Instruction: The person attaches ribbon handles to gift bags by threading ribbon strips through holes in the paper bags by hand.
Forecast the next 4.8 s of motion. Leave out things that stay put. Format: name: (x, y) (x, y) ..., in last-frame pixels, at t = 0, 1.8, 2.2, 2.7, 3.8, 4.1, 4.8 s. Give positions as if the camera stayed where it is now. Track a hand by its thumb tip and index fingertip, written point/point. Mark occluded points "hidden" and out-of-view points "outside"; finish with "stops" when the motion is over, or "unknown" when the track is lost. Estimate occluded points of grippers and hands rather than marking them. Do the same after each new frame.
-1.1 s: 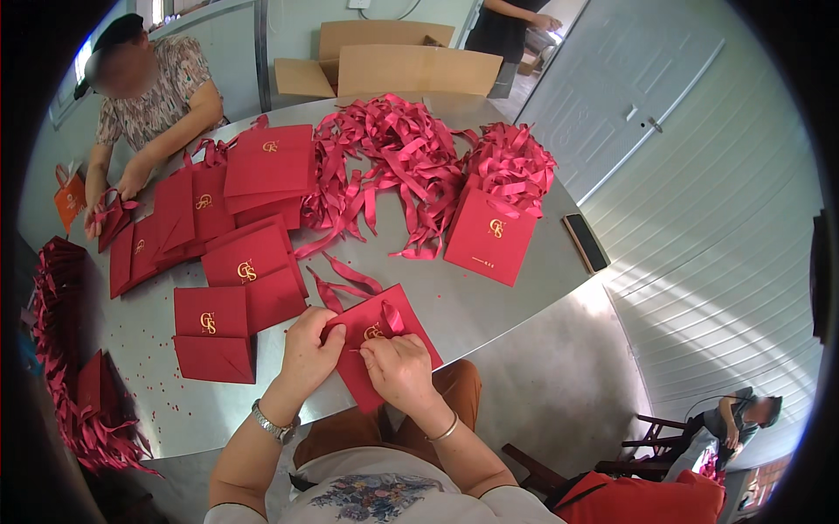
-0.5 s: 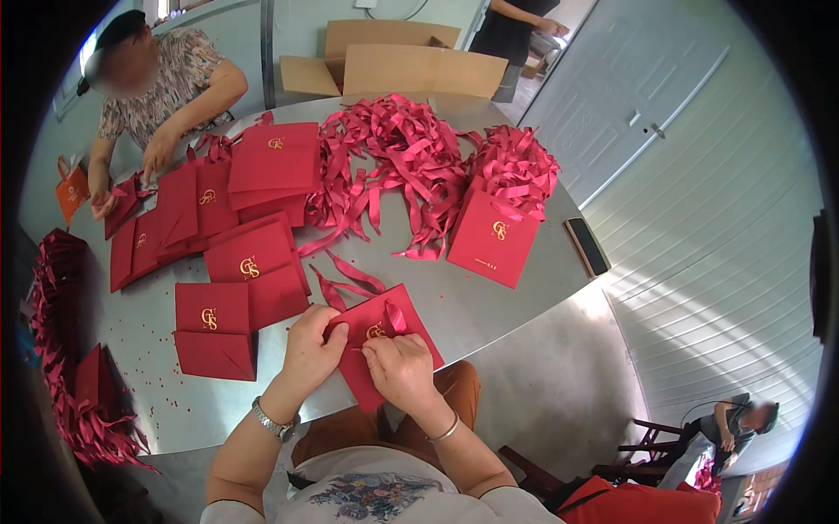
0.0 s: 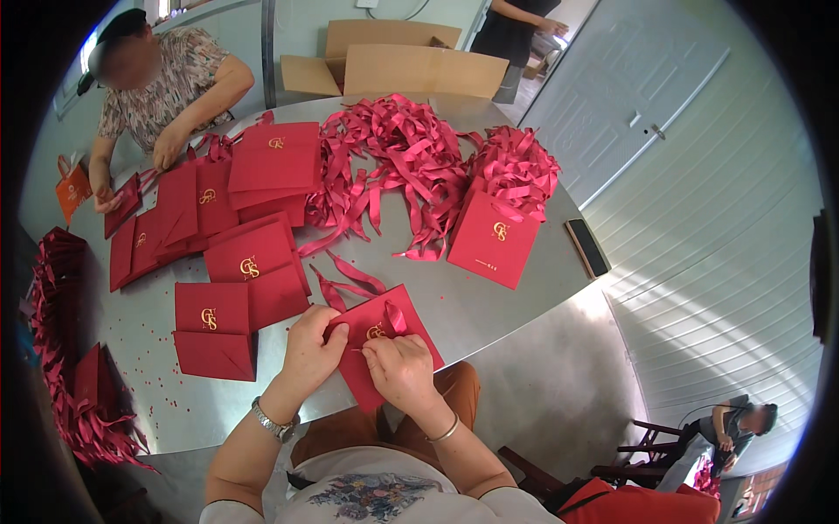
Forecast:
left hand: (343, 326)/(340, 319) (343, 327)/(340, 320) (343, 328)/(340, 319) (344, 328)/(340, 321) (347, 329)/(340, 320) (348, 320)/(343, 311) (355, 304)/(350, 296)

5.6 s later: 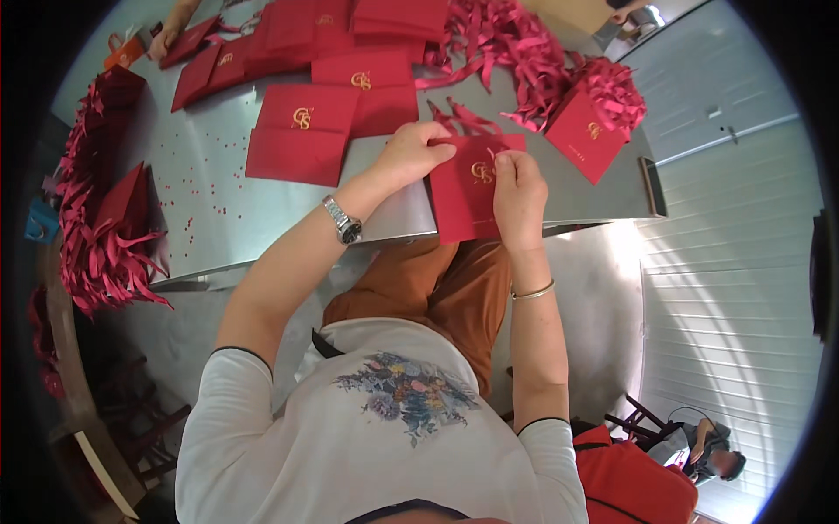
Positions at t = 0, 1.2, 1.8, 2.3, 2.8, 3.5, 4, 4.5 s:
red paper gift bag with gold logo: (477, 186) (470, 199) (473, 200) (472, 200) (471, 200) (478, 196) (470, 204) (468, 200)
pink satin ribbon handle: (499, 155) (490, 163) (492, 164) (491, 163) (493, 165) (501, 161) (480, 168) (481, 165)
left hand: (451, 150)/(446, 141) (442, 169)/(447, 161) (444, 172)/(448, 160) (444, 172)/(449, 162) (443, 172)/(446, 162) (446, 168)/(448, 161) (430, 177)/(429, 176) (432, 171)/(432, 169)
right hand: (501, 156)/(500, 159) (463, 173)/(469, 178) (460, 172)/(469, 180) (461, 173)/(468, 180) (471, 175)/(475, 182) (468, 173)/(475, 175) (449, 183)/(458, 174) (453, 179)/(457, 174)

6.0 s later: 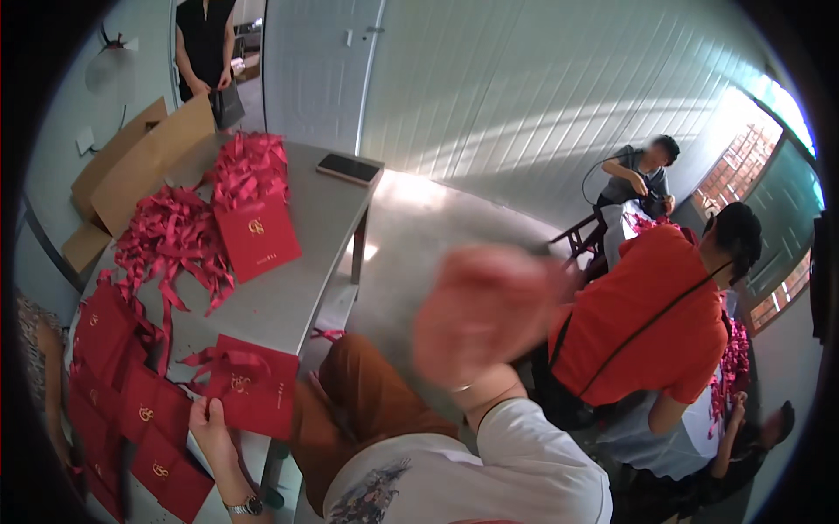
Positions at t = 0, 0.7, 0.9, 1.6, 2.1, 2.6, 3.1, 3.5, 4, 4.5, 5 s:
red paper gift bag with gold logo: (252, 386) (262, 374) (264, 380) (263, 377) (277, 387) (269, 380) (257, 384) (263, 384) (252, 371) (261, 378) (274, 376)
pink satin ribbon handle: (249, 363) (255, 356) (258, 361) (258, 359) (273, 364) (268, 360) (228, 362) (242, 353) (240, 342) (245, 349) (257, 346)
left hand: (212, 398)/(212, 392) (227, 398)/(223, 395) (229, 394)/(225, 392) (228, 389)/(227, 387) (243, 393)/(239, 393) (238, 393)/(234, 392) (234, 387)/(231, 385) (236, 395)/(232, 391) (223, 385)/(221, 383) (236, 389)/(230, 385) (247, 376)/(245, 373)
right hand: (405, 325)/(443, 254) (713, 337)/(713, 361) (561, 334)/(510, 363) (302, 331)/(301, 368) (442, 385)/(452, 380) (493, 439)/(503, 431) (241, 393)/(234, 384) (239, 391)/(232, 385) (233, 388)/(235, 383) (244, 392)/(237, 386) (249, 379)/(245, 372)

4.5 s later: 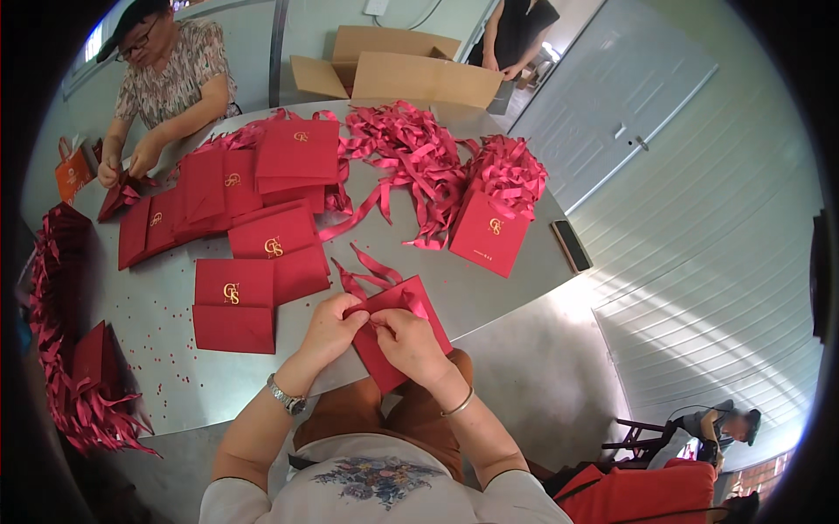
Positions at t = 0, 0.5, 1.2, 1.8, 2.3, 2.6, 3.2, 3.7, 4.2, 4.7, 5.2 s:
left hand: (365, 316)/(362, 308) (383, 317)/(380, 311) (365, 318)/(363, 315) (356, 321)/(357, 311) stops
right hand: (376, 328)/(375, 318) (390, 324)/(391, 315) (375, 327)/(378, 323) stops

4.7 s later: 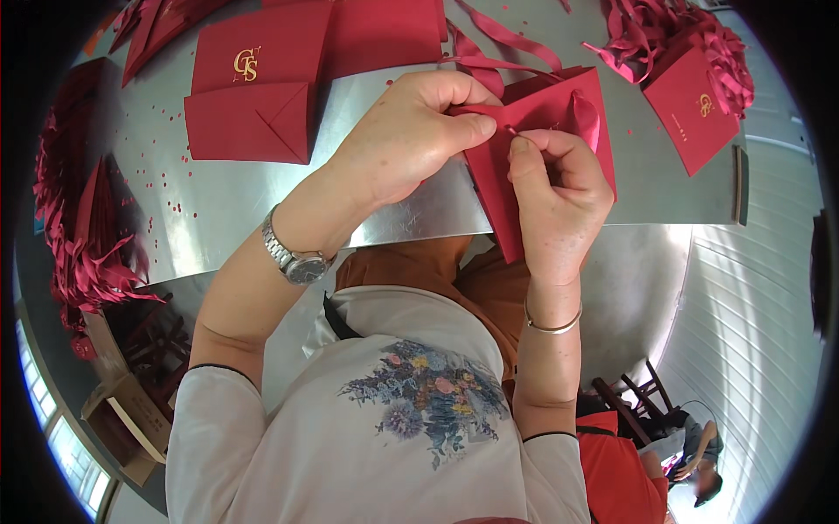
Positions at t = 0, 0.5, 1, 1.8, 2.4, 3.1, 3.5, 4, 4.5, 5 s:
red paper gift bag with gold logo: (539, 157) (539, 157) (541, 156) (538, 159) (556, 143) (551, 164) (548, 164) (564, 131) (567, 112) (555, 144)
pink satin ribbon handle: (585, 121) (581, 118) (586, 118) (583, 116) (587, 123) (591, 138) (591, 132) (588, 125) (584, 101) (584, 118)
left hand: (488, 128)/(496, 117) (487, 128)/(497, 113) (482, 125)/(483, 115) (485, 125)/(498, 108) (488, 132)/(506, 111) (496, 126)/(495, 120) (495, 128)/(502, 119) (469, 140)/(503, 113) (481, 126)/(509, 99) (483, 110)/(505, 114)
right hand: (515, 141)/(520, 140) (513, 136)/(518, 136) (513, 148)/(519, 149) (516, 129)/(520, 131) (520, 136)/(525, 141) (519, 153)/(527, 152) (519, 140)/(526, 141) (514, 140)/(524, 152) (518, 119)/(525, 125) (524, 143)/(534, 156)

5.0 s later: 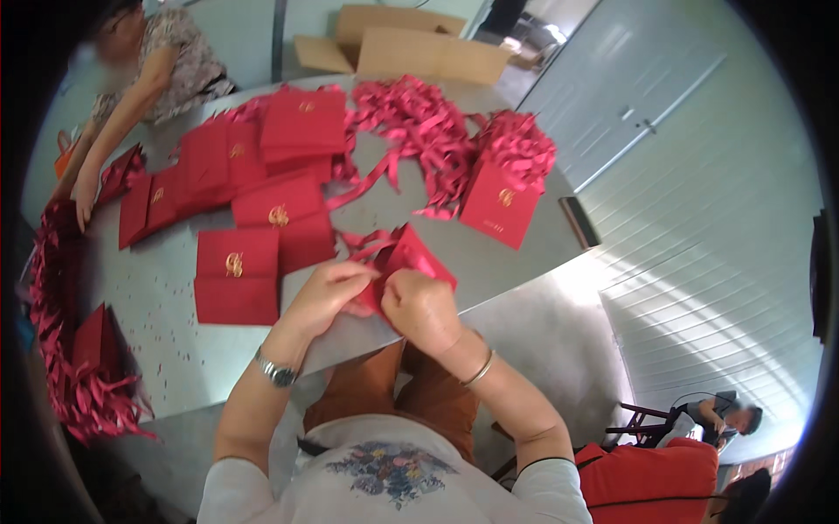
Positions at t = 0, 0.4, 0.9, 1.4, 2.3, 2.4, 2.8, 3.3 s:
red paper gift bag with gold logo: (408, 278) (411, 258) (413, 251) (413, 267) (406, 276) (406, 277) (410, 261) (412, 276)
pink satin ribbon handle: (417, 257) (402, 247) (412, 243) (413, 254) (412, 254) (412, 254) (415, 250) (421, 247)
left hand: (366, 274)/(379, 273) (384, 285)/(387, 278) (380, 282)/(384, 267) (367, 272)/(366, 271) (369, 275)/(373, 275) stops
right hand: (391, 284)/(399, 289) (399, 283)/(400, 285) (392, 274)/(397, 276) (387, 279)/(391, 282) (387, 280)/(388, 280) (386, 280)/(388, 281) (386, 277)/(393, 279) (390, 282)/(396, 267)

